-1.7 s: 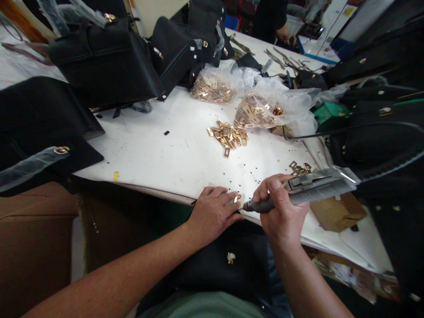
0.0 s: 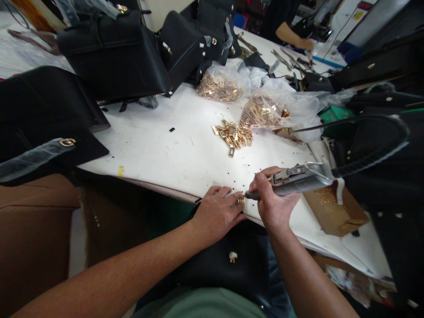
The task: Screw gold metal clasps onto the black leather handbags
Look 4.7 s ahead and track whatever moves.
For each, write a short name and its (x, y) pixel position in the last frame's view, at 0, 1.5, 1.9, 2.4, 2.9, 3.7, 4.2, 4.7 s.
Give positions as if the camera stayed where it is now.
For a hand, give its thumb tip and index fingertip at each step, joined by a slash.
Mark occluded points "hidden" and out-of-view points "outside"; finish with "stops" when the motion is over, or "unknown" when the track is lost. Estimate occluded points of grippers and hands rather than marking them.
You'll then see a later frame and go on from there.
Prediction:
grey electric screwdriver: (291, 183) (347, 146) (336, 136) (341, 141) (308, 182) (305, 186) (307, 188) (310, 188)
black leather handbag: (225, 259) (248, 233) (256, 228) (254, 233) (230, 261) stops
right hand: (256, 175)/(259, 181) (330, 135)/(322, 141) (321, 124)/(314, 135) (328, 127)/(321, 138) (296, 167)/(290, 177) (287, 172)/(283, 180) (288, 174)/(285, 185) (288, 176)/(284, 185)

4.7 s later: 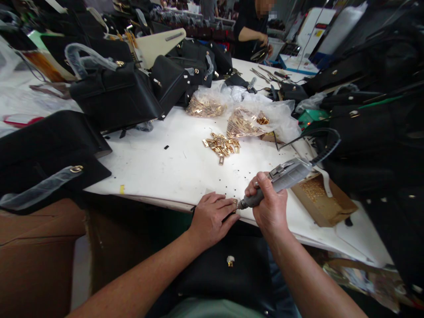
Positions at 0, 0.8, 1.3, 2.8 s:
grey electric screwdriver: (280, 182) (278, 182) (277, 182) (248, 187)
black leather handbag: (224, 263) (224, 264) (224, 264) (231, 234)
left hand: (239, 216)/(239, 207) (237, 213)/(240, 206) (238, 215)/(236, 194) (228, 224)/(227, 216)
right hand: (260, 174)/(261, 183) (259, 174)/(260, 183) (255, 174)/(257, 182) (229, 187)/(233, 193)

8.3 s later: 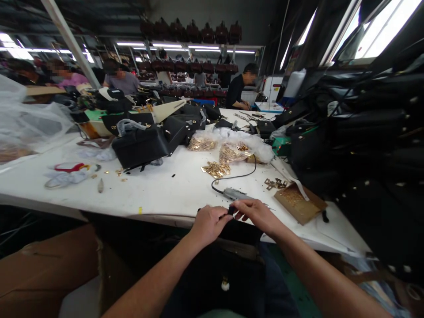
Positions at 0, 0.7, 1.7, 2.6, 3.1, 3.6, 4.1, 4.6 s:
black leather handbag: (224, 269) (225, 269) (224, 275) (224, 240) (221, 238) (222, 246) (224, 267) (226, 265)
gold metal clasp: hidden hidden hidden hidden (216, 177) (219, 171) (229, 206) (230, 206)
left hand: (232, 216)/(228, 223) (229, 212)/(231, 214) (230, 216)/(228, 221) (226, 214)/(225, 219) (225, 214)/(227, 215) (225, 214)/(227, 214) (229, 210)/(231, 209) (229, 210)/(229, 208)
right hand: (235, 204)/(231, 212) (231, 219)/(224, 210) (239, 202)/(237, 211) (218, 176)/(214, 177) (214, 182)/(217, 181) (220, 174)/(219, 176) (230, 204)/(229, 205) (230, 203)/(229, 208)

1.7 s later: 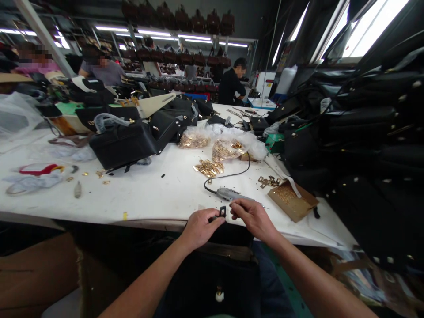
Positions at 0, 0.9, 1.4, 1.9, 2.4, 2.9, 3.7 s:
black leather handbag: (217, 283) (216, 244) (214, 242) (215, 250) (217, 274) (219, 272) (220, 270)
gold metal clasp: hidden hidden (208, 176) (211, 170) (222, 208) stops
left hand: (223, 218)/(221, 223) (218, 216)/(217, 221) (218, 216)/(220, 217) (218, 216)/(219, 216) (222, 212)/(224, 211) (222, 212)/(222, 210) (222, 213)/(222, 203)
right hand: (233, 204)/(231, 213) (210, 176)/(206, 177) (206, 181)/(209, 181) (212, 173)/(211, 176) (223, 207)/(222, 207) (223, 205)/(222, 210) (223, 208)/(220, 207)

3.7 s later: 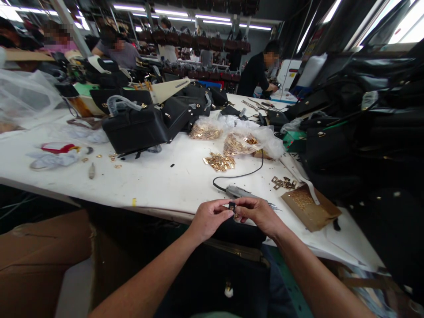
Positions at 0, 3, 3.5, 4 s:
black leather handbag: (227, 274) (194, 227) (203, 252) (217, 288)
left hand: (233, 213)/(233, 202) (228, 229)/(230, 216) unknown

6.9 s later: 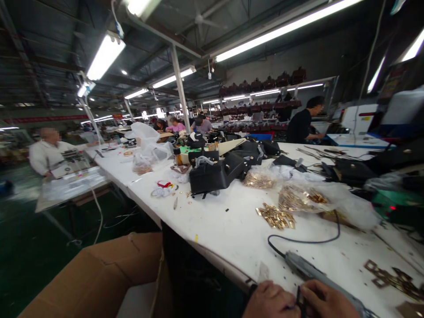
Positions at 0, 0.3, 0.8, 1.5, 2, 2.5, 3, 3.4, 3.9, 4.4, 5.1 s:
gold metal clasp: hidden (301, 295) (304, 293) (303, 294) (301, 291) (299, 290) (302, 286) (300, 283) (301, 284) (301, 286) (301, 291)
rectangular metal backing plate: hidden hidden hidden hidden hidden hidden hidden (370, 256) (360, 256) (301, 284) (303, 288)
left hand: outside/(294, 313) (297, 307)/(303, 304) (299, 308)/(308, 304) (301, 316)/(307, 307) (301, 317)/(308, 306) outside/(308, 307) (297, 313)/(308, 307) (291, 311)/(308, 306) (296, 316)/(308, 307) outside/(307, 306) (300, 310)/(307, 305)

